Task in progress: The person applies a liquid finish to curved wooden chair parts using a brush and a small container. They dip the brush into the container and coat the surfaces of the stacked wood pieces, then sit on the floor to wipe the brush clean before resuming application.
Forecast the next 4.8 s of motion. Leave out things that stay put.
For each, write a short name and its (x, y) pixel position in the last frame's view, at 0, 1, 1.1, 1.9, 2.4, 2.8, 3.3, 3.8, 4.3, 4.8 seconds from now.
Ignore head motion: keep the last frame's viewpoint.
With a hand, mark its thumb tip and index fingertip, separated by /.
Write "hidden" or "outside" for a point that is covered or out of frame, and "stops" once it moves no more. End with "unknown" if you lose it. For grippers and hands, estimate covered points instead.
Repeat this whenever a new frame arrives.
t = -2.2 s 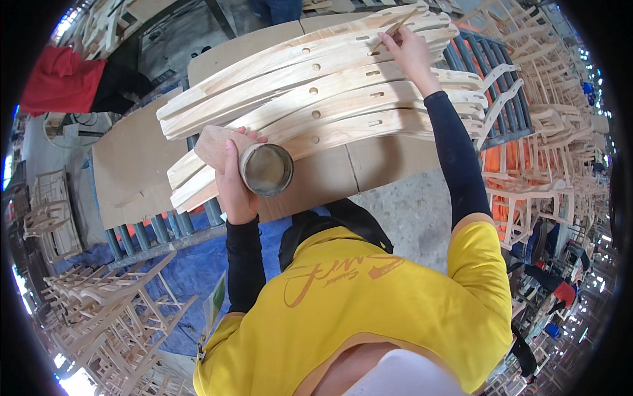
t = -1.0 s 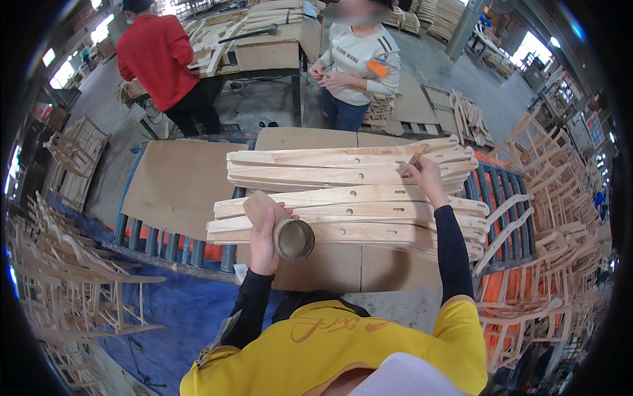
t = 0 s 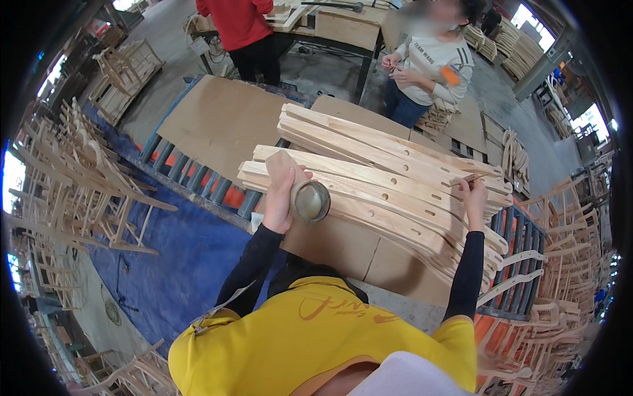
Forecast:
small round container of finish: (310, 200) (355, 184) (355, 184) (349, 193) (334, 197) (329, 195) (327, 200) (323, 218) (329, 216) (399, 207)
thin wooden brush: (471, 179) (395, 202) (395, 201) (479, 173) (469, 164) (468, 161) (467, 161) (458, 157) (486, 181) (440, 231)
flat brown sandpaper pad: (282, 166) (329, 137) (329, 138) (331, 152) (317, 159) (312, 157) (307, 161) (301, 182) (306, 182) (386, 156)
left hand: (291, 169)/(301, 167) (340, 142)/(353, 142) (340, 142)/(353, 142) (341, 155)/(352, 158) (325, 161)/(337, 163) (321, 159)/(331, 162) (316, 162)/(327, 164) (308, 181)/(319, 180) (315, 183)/(326, 180) (396, 164)/(402, 164)
right hand: (462, 179)/(465, 180) (396, 201)/(394, 198) (398, 199)/(395, 196) (473, 168)/(475, 172) (459, 161)/(463, 167) (457, 161)/(462, 165) (453, 161)/(459, 163) (450, 157)/(455, 160) (478, 176)/(476, 175) (428, 226)/(429, 224)

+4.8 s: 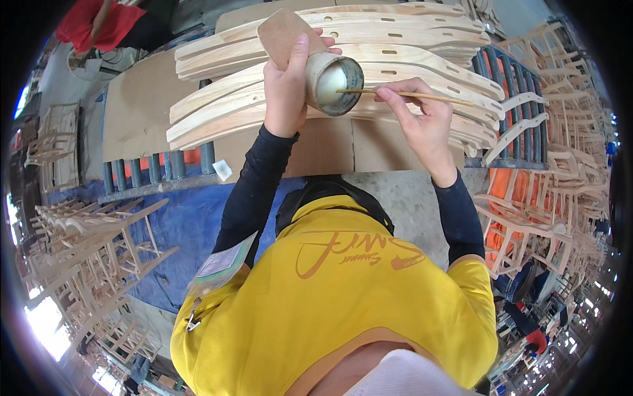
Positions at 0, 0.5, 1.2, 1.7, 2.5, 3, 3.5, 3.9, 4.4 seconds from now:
small round container of finish: (334, 84) (352, 90) (401, 91) (392, 95) (384, 97) (390, 82) (427, 79) (427, 78) (419, 87)
thin wooden brush: (404, 94) (407, 107) (501, 103) (479, 88) (479, 84) (491, 91) (475, 107) (467, 100) (533, 124)
flat brown sandpaper pad: (286, 36) (308, 42) (370, 48) (362, 54) (351, 55) (359, 38) (400, 26) (398, 29) (393, 41)
left hand: (301, 38)/(315, 34) (324, 43)/(342, 42) (383, 51)/(393, 52) (375, 56)/(384, 57) (365, 57)/(373, 57) (371, 41)/(378, 42) (416, 33)/(420, 34) (413, 33)/(420, 36) (407, 45)/(412, 47)
right hand: (382, 93)/(384, 90) (415, 107)/(409, 101) (493, 96)/(490, 96) (468, 85)/(471, 87) (465, 83)/(468, 84) (478, 90)/(479, 88) (462, 100)/(461, 96) (473, 98)/(465, 96) (527, 117)/(525, 116)

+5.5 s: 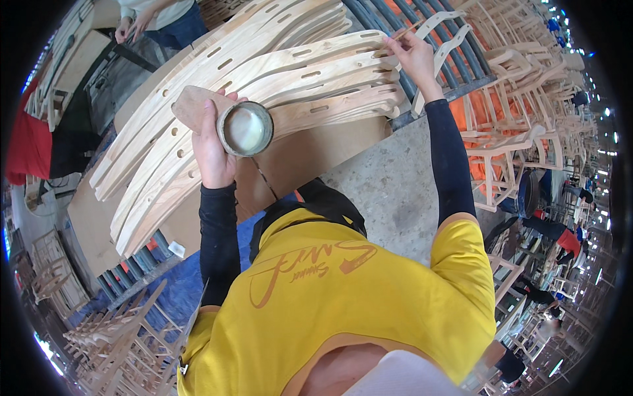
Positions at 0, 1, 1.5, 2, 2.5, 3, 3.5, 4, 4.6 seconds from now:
small round container of finish: (245, 129) (240, 132) (237, 133) (244, 113) (262, 95) (263, 89) (277, 89) (263, 129) (257, 138)
thin wooden brush: (402, 35) (402, 37) (400, 37) (417, 37) (336, 83) (324, 72) (362, 34) (404, 16) (396, 12)
flat brown sandpaper pad: (196, 107) (192, 111) (190, 113) (193, 93) (200, 60) (203, 63) (225, 64) (211, 104) (205, 115)
right hand: (387, 39)/(393, 40) (388, 42)/(393, 40) (389, 42)/(393, 42) (406, 39)/(405, 34) (318, 87)/(319, 80) (331, 66)/(326, 66) (372, 27)/(367, 27) (387, 17)/(393, 20) (381, 17)/(388, 18)

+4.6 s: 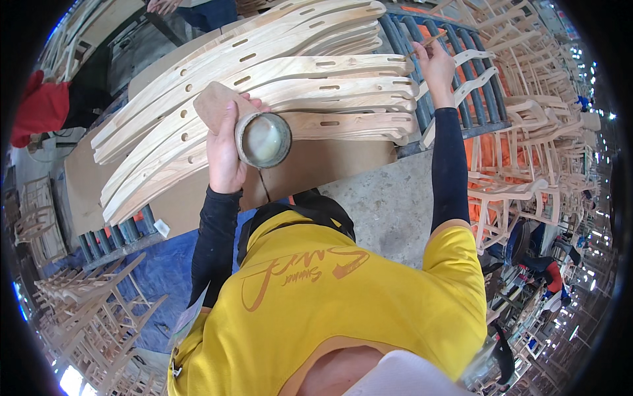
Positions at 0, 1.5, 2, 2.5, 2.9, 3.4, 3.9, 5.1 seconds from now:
small round container of finish: (263, 140) (254, 145) (248, 140) (251, 100) (243, 100) (256, 94) (251, 117) (224, 159)
thin wooden brush: (428, 43) (422, 41) (435, 47) (336, 86) (315, 95) (320, 80) (385, 43) (356, 35)
flat brown sandpaper pad: (218, 105) (208, 112) (202, 112) (194, 65) (180, 69) (202, 73) (207, 95) (181, 140)
left hand: (230, 103)/(247, 98) (220, 109)/(237, 103) (212, 108)/(229, 100) (207, 65)/(226, 53) (193, 66)/(214, 50) (209, 70)/(228, 59) (214, 94)/(228, 85) (186, 136)/(203, 125)
right hand: (413, 44)/(419, 47) (408, 44)/(413, 45) (421, 49)/(425, 49) (332, 83)/(333, 77) (308, 94)/(309, 89) (320, 77)/(316, 77) (376, 38)/(376, 42) (337, 41)/(349, 41)

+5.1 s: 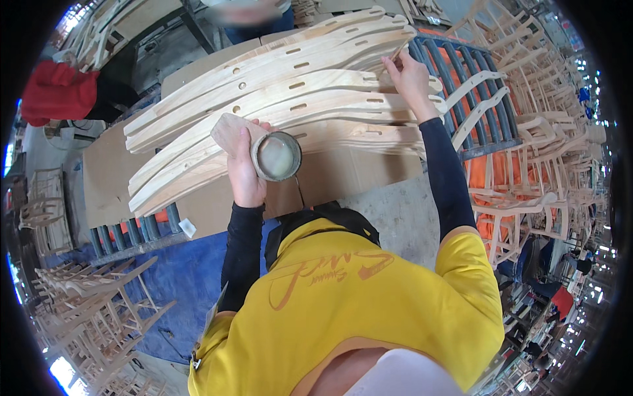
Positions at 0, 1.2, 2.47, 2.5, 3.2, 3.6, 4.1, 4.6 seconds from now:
small round container of finish: (276, 155) (277, 149) (228, 192) (228, 192) (242, 185) (267, 143) (317, 106) (315, 93)
thin wooden brush: (396, 54) (395, 62) (382, 59) (383, 59) (382, 59) (421, 64) (386, 113) (376, 89)
flat brown sandpaper pad: (233, 133) (233, 131) (191, 172) (191, 173) (204, 165) (222, 116) (266, 55) (261, 57)
left hand: (242, 129)/(256, 122) (244, 129)/(254, 122) (199, 169)/(213, 159) (197, 171)/(212, 161) (210, 161)/(224, 151) (233, 114)/(244, 106) (284, 54)/(297, 49) (275, 53)/(290, 49)
right hand: (380, 59)/(389, 60) (387, 62)/(395, 61) (376, 61)/(388, 61) (376, 63)/(388, 62) (374, 58)/(386, 58) (405, 64)/(405, 61) (371, 111)/(373, 107) (387, 84)/(378, 82)

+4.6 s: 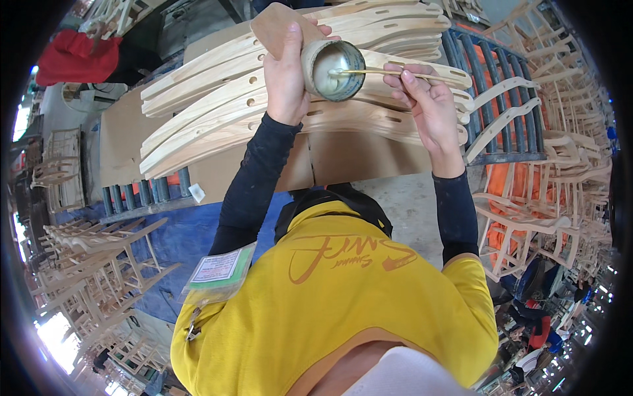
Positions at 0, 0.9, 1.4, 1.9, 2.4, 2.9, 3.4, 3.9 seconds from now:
small round container of finish: (333, 70) (325, 93) (312, 107) (309, 109) (310, 103) (328, 45) (343, 35) (346, 39)
thin wooden brush: (399, 74) (421, 10) (415, 6) (406, 7) (415, 7) (408, 27) (392, 35) (399, 29)
flat brown sandpaper pad: (279, 29) (280, 62) (267, 79) (265, 82) (264, 77) (276, 17) (288, 10) (294, 13)
left hand: (293, 26)/(312, 24) (290, 58)/(306, 58) (275, 73)/(292, 73) (272, 78)/(289, 75) (274, 73)/(288, 70) (288, 14)/(302, 11) (300, 1)/outside (305, 10)/(320, 9)
right hand: (411, 70)/(401, 67) (410, 10)/(416, 10) (401, 9)/(407, 10) (395, 11)/(400, 12) (403, 10)/(407, 11) (404, 23)/(404, 19) (400, 32)/(396, 29) (409, 21)/(402, 25)

